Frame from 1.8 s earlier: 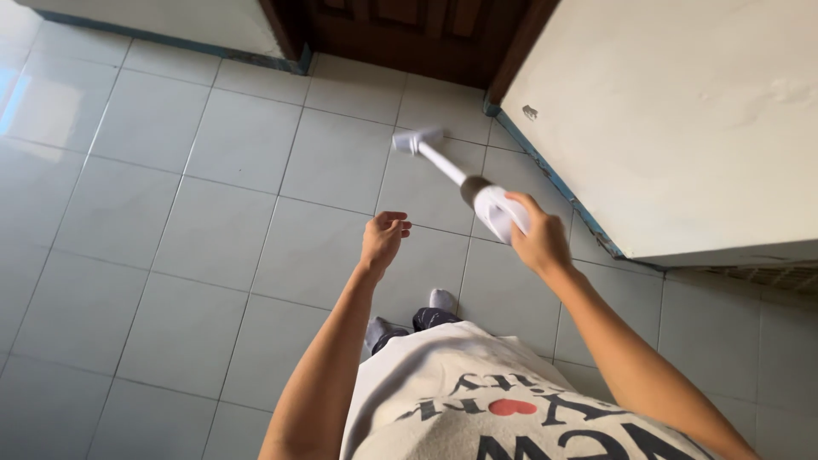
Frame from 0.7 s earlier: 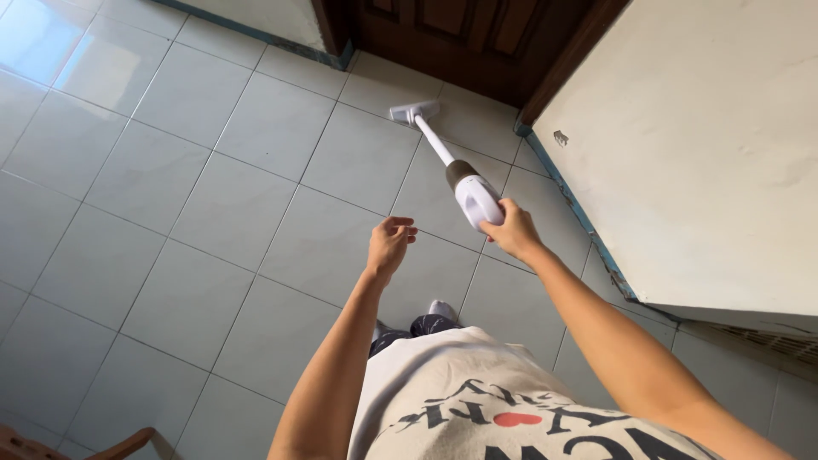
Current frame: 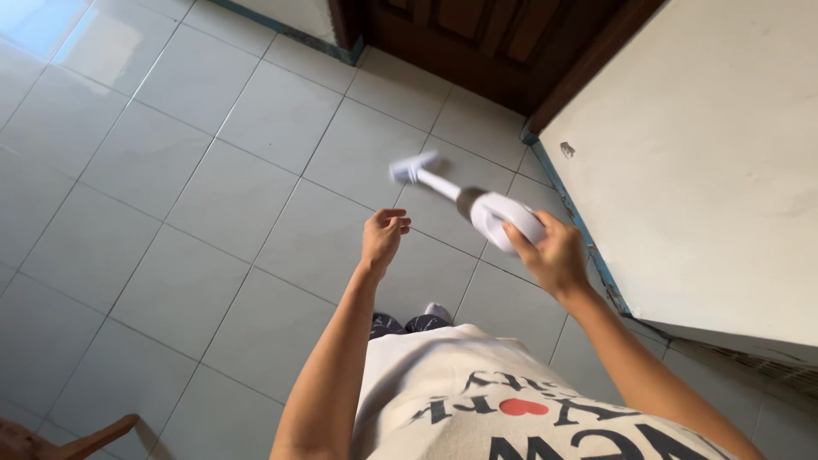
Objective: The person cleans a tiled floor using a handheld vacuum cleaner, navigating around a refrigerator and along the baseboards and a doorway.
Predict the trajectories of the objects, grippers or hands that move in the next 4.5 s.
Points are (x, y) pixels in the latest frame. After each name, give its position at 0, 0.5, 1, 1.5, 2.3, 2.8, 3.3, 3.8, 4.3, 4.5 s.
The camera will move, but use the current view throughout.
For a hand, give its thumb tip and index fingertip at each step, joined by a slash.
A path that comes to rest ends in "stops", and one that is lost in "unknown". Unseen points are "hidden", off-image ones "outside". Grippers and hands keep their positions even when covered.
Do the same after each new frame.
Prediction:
white handheld stick vacuum cleaner: (473, 202) (461, 190) (464, 187) (456, 180) (464, 162) (465, 172) (474, 207) (473, 182) (465, 212) (469, 223)
left hand: (395, 221)/(403, 212) (385, 219)/(394, 212) (382, 215)/(390, 209) (376, 216)/(387, 212) (371, 215)/(382, 208) (373, 212)/(384, 205) (365, 212)/(377, 207) (373, 214)/(383, 208) stops
right hand: (507, 229)/(516, 223) (483, 209)/(504, 215) (483, 208)/(498, 215) (479, 185)/(491, 189) (495, 182)/(501, 178) (474, 202)/(485, 206) (502, 207)/(520, 220) (481, 224)/(500, 204) (485, 253)/(479, 215) (489, 267)/(480, 231)

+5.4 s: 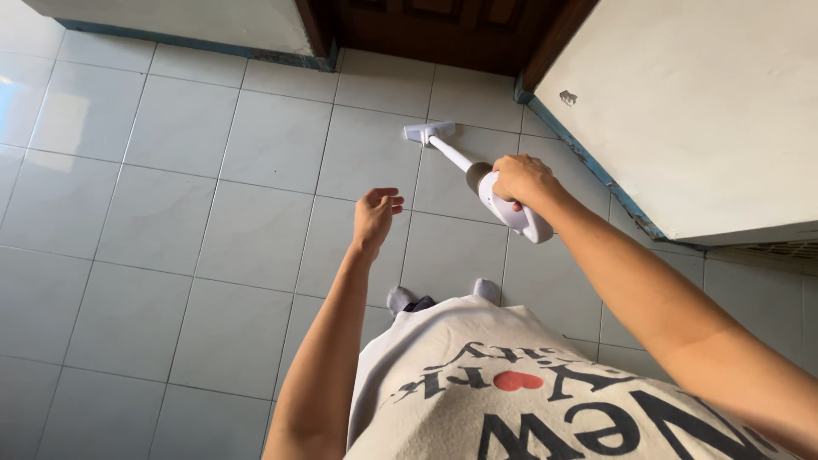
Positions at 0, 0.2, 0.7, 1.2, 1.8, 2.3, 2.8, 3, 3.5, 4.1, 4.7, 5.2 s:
white handheld stick vacuum cleaner: (481, 178) (482, 186) (485, 191) (491, 195) (503, 196) (508, 194) (469, 148) (470, 165) (474, 152) (500, 195) (505, 172) (510, 180)
left hand: (386, 199)/(396, 191) (381, 200)/(391, 190) (377, 200)/(387, 190) (380, 203)/(391, 193) (507, 252)/(490, 183) (531, 239)/(509, 167) (450, 230)/(439, 201) (434, 224)/(428, 209) (406, 223)/(405, 215) (410, 215)/(409, 208) (411, 209)/(413, 200) (411, 195)/(411, 186)
right hand: (513, 187)/(496, 174) (510, 195)/(496, 181) (515, 210)/(499, 192) (524, 216)/(508, 196) (534, 205)/(544, 209) (523, 181)/(550, 188) (483, 175)/(488, 183) (483, 178)/(487, 191) (475, 150)/(482, 164) (532, 182)/(551, 192) (520, 192)/(529, 201) (537, 169)/(555, 150)

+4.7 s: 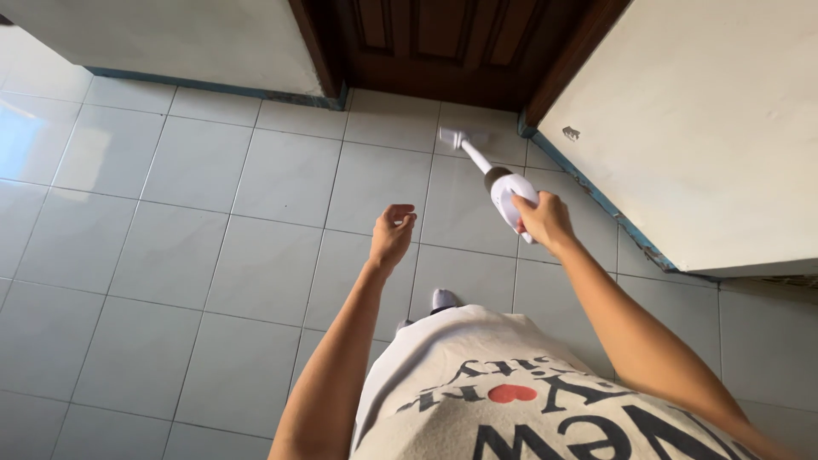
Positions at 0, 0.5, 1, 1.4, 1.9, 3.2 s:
white handheld stick vacuum cleaner: (498, 180) (501, 185) (496, 167) (497, 191) (489, 182) (475, 195)
left hand: (409, 216)/(411, 208) (408, 202)/(409, 194) (397, 200)/(401, 192) (389, 198)/(391, 191) stops
right hand: (513, 199)/(523, 208) (526, 174)/(543, 155) (528, 188)/(525, 158) (539, 215)/(541, 183) (526, 203)/(520, 174) (520, 213)/(512, 184)

